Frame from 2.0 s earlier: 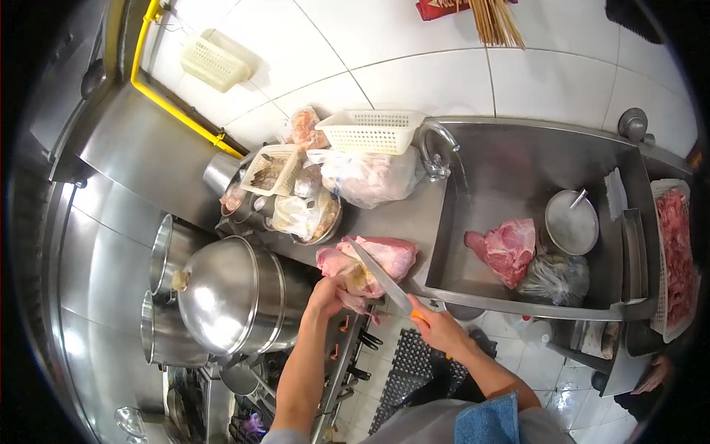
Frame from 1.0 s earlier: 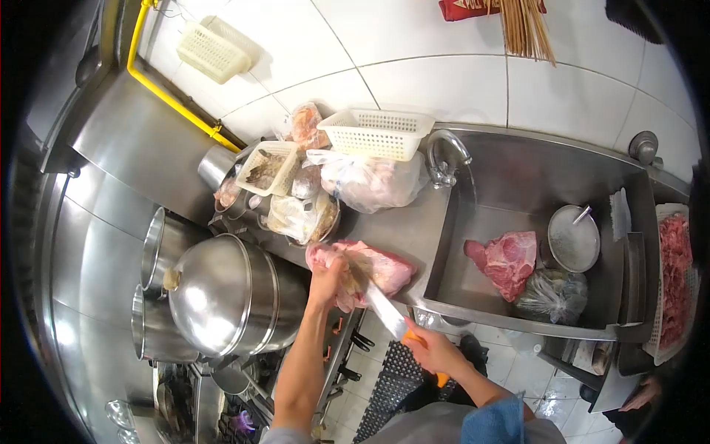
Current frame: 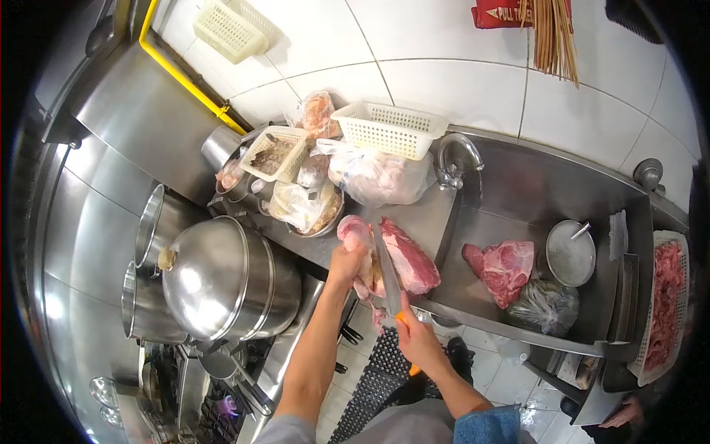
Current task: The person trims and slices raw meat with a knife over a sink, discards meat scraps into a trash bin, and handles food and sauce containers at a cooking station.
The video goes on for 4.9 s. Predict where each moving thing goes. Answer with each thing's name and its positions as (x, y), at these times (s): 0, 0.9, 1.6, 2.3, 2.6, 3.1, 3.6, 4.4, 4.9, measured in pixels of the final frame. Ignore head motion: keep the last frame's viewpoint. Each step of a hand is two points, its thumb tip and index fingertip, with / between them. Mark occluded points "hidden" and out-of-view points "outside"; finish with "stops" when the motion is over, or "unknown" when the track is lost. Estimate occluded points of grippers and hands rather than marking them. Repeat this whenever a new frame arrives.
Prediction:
orange-handled knife: (394, 297) (393, 293) (388, 282) (400, 287) (426, 290) (390, 234) (397, 278) (449, 276) (460, 278)
large fatty slab of raw meat: (399, 260) (393, 257) (390, 252) (388, 250) (376, 233) (371, 242) (376, 236) (382, 234) (389, 233)
left hand: (364, 247)/(366, 247) (352, 252)/(355, 246) (339, 239)/(334, 241) (341, 242)/(336, 244) (362, 210)/(351, 204) (356, 231)/(347, 225) (362, 222)/(352, 218) (367, 262)/(364, 252) (370, 277)/(353, 264)
right hand: (398, 324)/(406, 293) (404, 327)/(408, 298) (400, 306)/(398, 276) (423, 313)/(416, 284) (449, 332)/(449, 300) (404, 276)/(411, 240) (409, 310)/(413, 276) (459, 333)/(468, 302) (477, 323)/(480, 294)

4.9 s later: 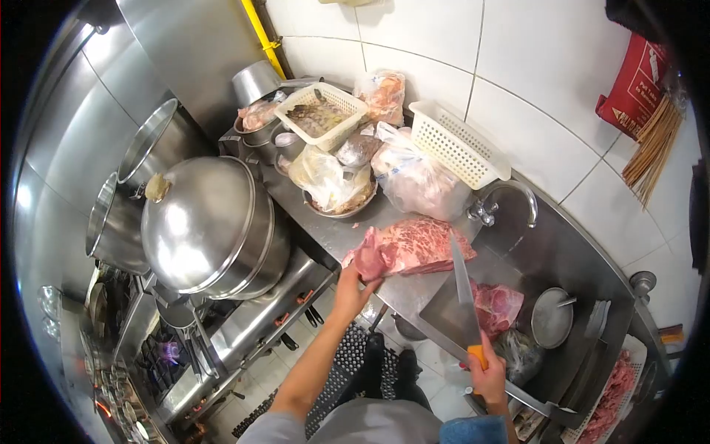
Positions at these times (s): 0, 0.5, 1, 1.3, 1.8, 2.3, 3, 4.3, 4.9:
orange-handled knife: (468, 313) (500, 347) (504, 357) (492, 326) (427, 245) (422, 279) (419, 287) (399, 264) (434, 311)
large fatty slab of raw meat: (415, 245) (430, 250) (421, 243) (419, 238) (404, 252) (425, 258) (426, 268) (415, 249) (418, 256)
left hand: (380, 281)/(368, 263) (429, 283)/(434, 259) (394, 258)/(379, 236) (386, 237)/(384, 208) (381, 241)/(379, 223) (394, 244)/(390, 225) (389, 253)/(385, 232) (371, 263)/(365, 248) (360, 266)/(360, 235)
right hand: (470, 358)/(482, 333) (510, 383)/(512, 367) (496, 394)/(504, 381) (490, 376)/(498, 358) (429, 294)/(447, 256) (424, 325)/(439, 295) (424, 332)/(435, 302) (415, 298)/(417, 269) (449, 354)/(454, 327)

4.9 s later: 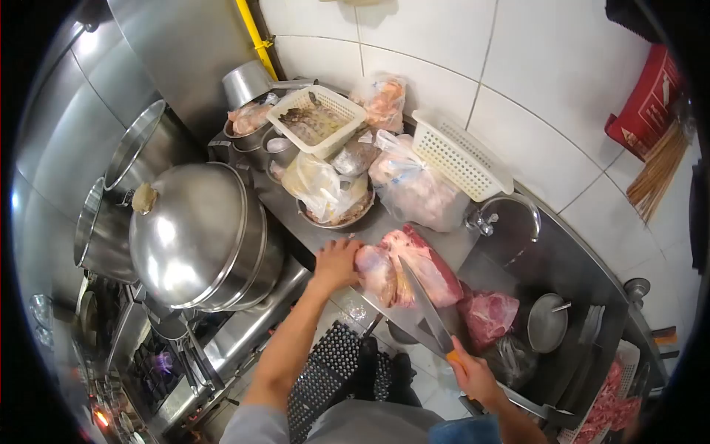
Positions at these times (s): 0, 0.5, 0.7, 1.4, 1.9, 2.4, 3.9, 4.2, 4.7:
orange-handled knife: (435, 324) (437, 321) (424, 311) (408, 289) (416, 313) (407, 292) (419, 318) (407, 309) (405, 305)
left hand: (358, 279)/(357, 247) (380, 287)/(373, 244) (372, 285)/(369, 246) (378, 287)/(372, 254) (372, 289)/(370, 257) (373, 288)/(368, 257) (371, 300)/(377, 282) (368, 297)/(372, 283) (368, 295)/(371, 286)
right hand: (450, 366)/(455, 339) (446, 357)/(453, 330) (431, 348)/(438, 321) (413, 322)/(422, 296) (426, 343)/(432, 316) (421, 324)/(422, 295) (434, 349)/(434, 322) (420, 342)/(421, 315) (425, 349)/(419, 317)

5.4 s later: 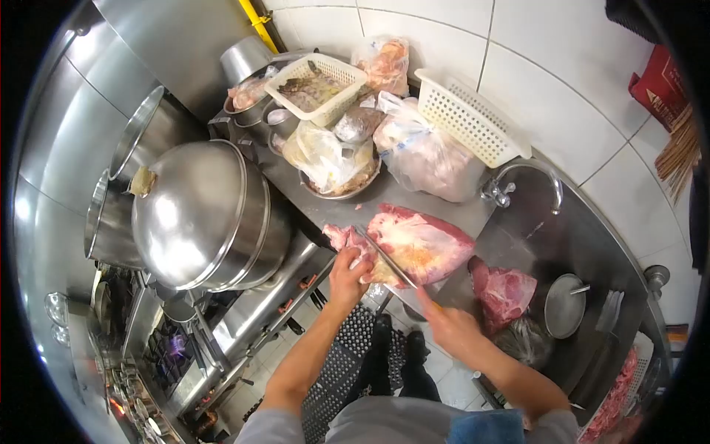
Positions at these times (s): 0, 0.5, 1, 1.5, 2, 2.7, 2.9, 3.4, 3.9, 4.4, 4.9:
orange-handled knife: (405, 277) (430, 317) (396, 285) (372, 258) (390, 281) (422, 319) (380, 273) (368, 257) (385, 291) (383, 291) (409, 308)
large fatty slab of raw meat: (422, 244) (416, 246) (412, 246) (415, 244) (416, 246) (409, 245) stops
fatty meat trimming: (357, 250) (357, 258) (353, 255) (354, 254) (355, 261) (353, 262) (352, 258) (351, 255) (340, 260) (343, 280) (310, 306)
left hand: (368, 276)/(368, 270) (357, 270)/(349, 268) (357, 272)/(353, 268) (359, 275)/(355, 270) (356, 270)/(350, 269) (349, 268)/(341, 267) (356, 273)/(345, 268) (345, 261)/(342, 263) (329, 261)/(328, 255) (333, 282)/(328, 281) (301, 311)/(289, 306)
right hand: (430, 321)/(420, 287) (456, 360)/(455, 328) (415, 323)/(411, 293) (394, 298)/(388, 263) (415, 325)/(406, 293) (445, 363)/(442, 333) (400, 314)/(396, 284) (394, 308)/(387, 273) (400, 340)/(401, 311) (396, 336)/(391, 300) (424, 358)/(430, 329)

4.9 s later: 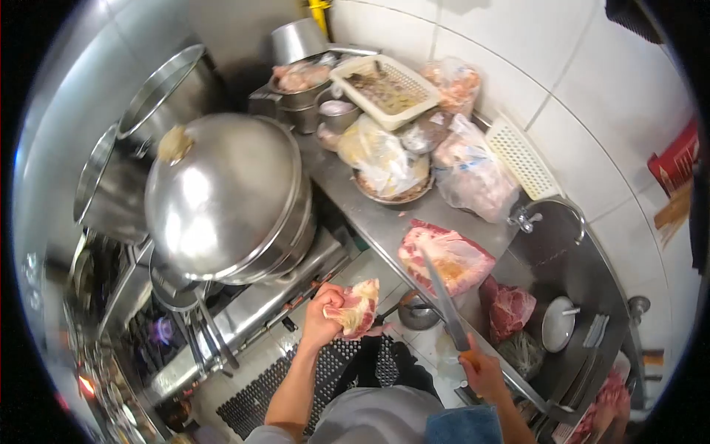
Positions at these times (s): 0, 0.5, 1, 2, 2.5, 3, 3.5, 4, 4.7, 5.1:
orange-handled knife: (450, 315) (407, 331) (337, 398) (360, 380) (489, 333) (506, 301) (506, 284) (478, 292) (438, 293) (427, 298)
large fatty slab of raw meat: (447, 258) (447, 258) (447, 258) (447, 258) (447, 258) (465, 257) (492, 258) (454, 263) stops
fatty meat trimming: (355, 309) (297, 424) outside outside hidden hidden hidden hidden hidden hidden
left hand: (347, 314)/(336, 309) (297, 432)/(289, 433) outside outside (357, 350)/(353, 339) (442, 247)/(431, 237) (473, 260)/(476, 248) (413, 275)/(404, 265) (412, 290)/(403, 286) (410, 292)/(404, 287)
right hand: (462, 361)/(470, 334) (431, 360)/(429, 342) (367, 408)/(359, 395) (392, 398)/(384, 383) (483, 372)/(490, 352) (505, 344)/(509, 326) (507, 328)/(519, 298) (503, 324)/(498, 294) (469, 309)/(452, 286) (448, 321)/(441, 291)

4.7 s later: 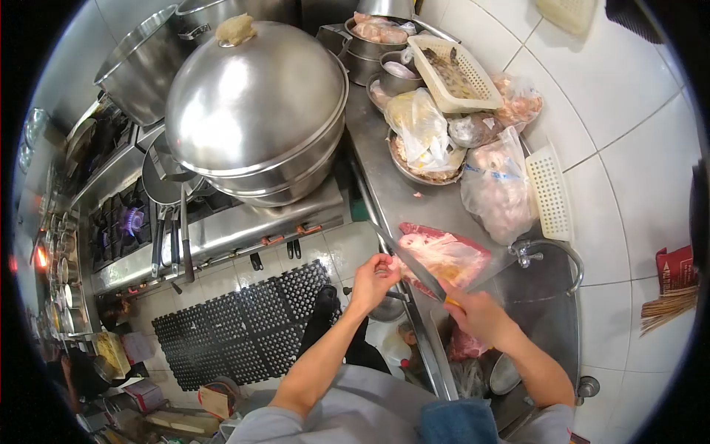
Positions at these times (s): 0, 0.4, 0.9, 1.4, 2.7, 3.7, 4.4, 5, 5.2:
orange-handled knife: (428, 281) (415, 282) (414, 296) (412, 293) (460, 274) (453, 363) (499, 393) (492, 417) (501, 417)
large fatty slab of raw meat: (444, 259) (445, 260) (445, 264) (443, 265) (423, 265) (444, 266) (450, 226) stops
red raw meat chunk with narrow end: (466, 345) (466, 345) (466, 345) (466, 345) (466, 345) (466, 345) (466, 345) (490, 344) (483, 342)
left hand: (400, 270)/(392, 263) (398, 271)/(392, 264) (396, 268)/(392, 266) (393, 265)/(391, 262) (278, 432)/(276, 432) (452, 270)/(441, 242) (483, 315)/(498, 304) (485, 325)/(485, 317) (478, 331)/(482, 320)
right hand: (451, 309)/(444, 280) (425, 313)/(431, 281) (419, 333)/(428, 305) (413, 331)/(423, 303) (454, 325)/(470, 298) (443, 393)/(455, 373) (480, 418)/(490, 406) (472, 438)/(481, 430) (480, 439)/(493, 429)

